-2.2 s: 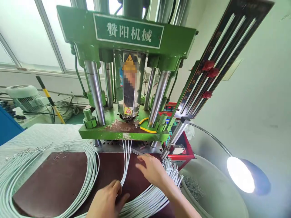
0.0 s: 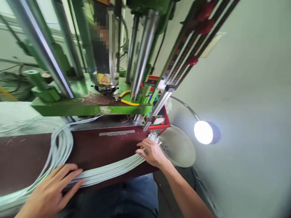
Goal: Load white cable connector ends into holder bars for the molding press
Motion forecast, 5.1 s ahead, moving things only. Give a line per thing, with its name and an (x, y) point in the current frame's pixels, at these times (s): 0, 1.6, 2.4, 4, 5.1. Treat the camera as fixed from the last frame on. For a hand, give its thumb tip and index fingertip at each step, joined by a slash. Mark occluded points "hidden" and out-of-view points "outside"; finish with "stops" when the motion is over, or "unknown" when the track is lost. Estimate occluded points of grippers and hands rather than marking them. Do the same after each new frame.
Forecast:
small bunch of white cables: hidden (85, 171) (115, 163) (152, 167) (128, 184)
left hand: (79, 181)/(84, 174) (63, 178)/(60, 185) (93, 180)/(80, 187) unknown
right hand: (135, 153)/(137, 148) (109, 172)/(110, 168) (136, 144)/(136, 142) (147, 156)/(134, 165) (117, 137)/(119, 132)

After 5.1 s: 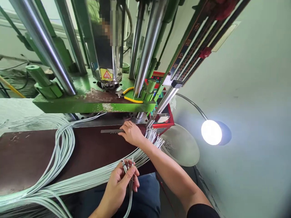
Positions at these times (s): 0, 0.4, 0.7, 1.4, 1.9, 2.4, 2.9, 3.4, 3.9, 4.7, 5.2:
grey metal holder bar: (116, 131) (133, 138) (132, 146) (127, 152) (130, 150) (129, 154) (128, 154) (133, 152) (133, 152) (130, 150) (128, 153)
small bunch of white cables: (130, 183) (127, 174) (132, 185) (131, 188) (135, 189) (133, 190) (132, 191) (135, 187) (134, 190) (132, 190) (131, 190)
left hand: (136, 165)/(134, 166) (137, 166)/(137, 173) (140, 166)/(138, 178) (141, 166)/(139, 181) (142, 169)/(144, 180) (138, 167)/(133, 177) (138, 165)/(134, 175) (131, 164)/(132, 162) (136, 166)/(133, 176) (132, 161)/(132, 171) (132, 160)/(131, 173)
right hand: (118, 135)/(121, 130) (136, 146)/(132, 138) (137, 152)/(131, 143) (134, 158)/(126, 149) (135, 156)/(128, 147) (136, 159)/(127, 151) (135, 160)/(126, 150) (139, 156)/(131, 149) (139, 155)/(130, 148) (137, 155)/(128, 147) (136, 158)/(127, 149)

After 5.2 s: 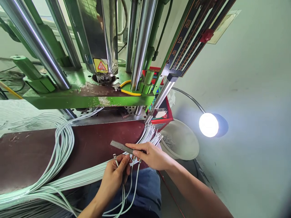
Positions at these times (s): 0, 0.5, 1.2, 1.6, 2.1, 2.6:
grey metal holder bar: (126, 149) (128, 147) (129, 148) (128, 148) (128, 147) (121, 137)
small bunch of white cables: (130, 183) (132, 182) (133, 182) (131, 183) (132, 181) (129, 162)
left hand: (130, 155)/(130, 167) (126, 157)/(127, 166) (129, 157)/(128, 164) (129, 155)/(126, 169) (128, 154)/(126, 168) (120, 171)/(120, 168)
right hand: (134, 153)/(125, 145) (135, 151)/(127, 144) (138, 152)/(129, 144) (136, 153)/(127, 145) (136, 150)/(126, 144) (127, 140)/(125, 138)

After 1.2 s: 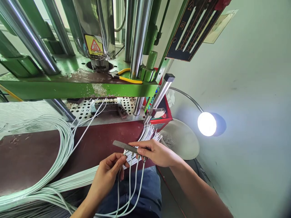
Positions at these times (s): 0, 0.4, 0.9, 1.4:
grey metal holder bar: (129, 148) (127, 148) (127, 147) (121, 137)
small bunch of white cables: (132, 182) (130, 182) (131, 180) (129, 162)
left hand: (128, 157)/(128, 163) (128, 155)/(126, 169) (128, 154)/(125, 167) (119, 171)/(120, 168)
right hand: (137, 152)/(129, 144) (135, 152)/(127, 145) (135, 150)/(125, 144) (127, 141)/(124, 139)

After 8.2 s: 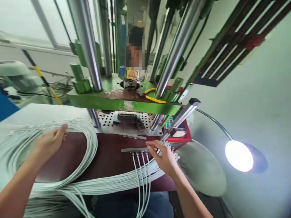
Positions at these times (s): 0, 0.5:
left hand: (71, 124)/(68, 138) (151, 192)/(153, 208)
right hand: (149, 149)/(145, 145) (141, 153)/(137, 149)

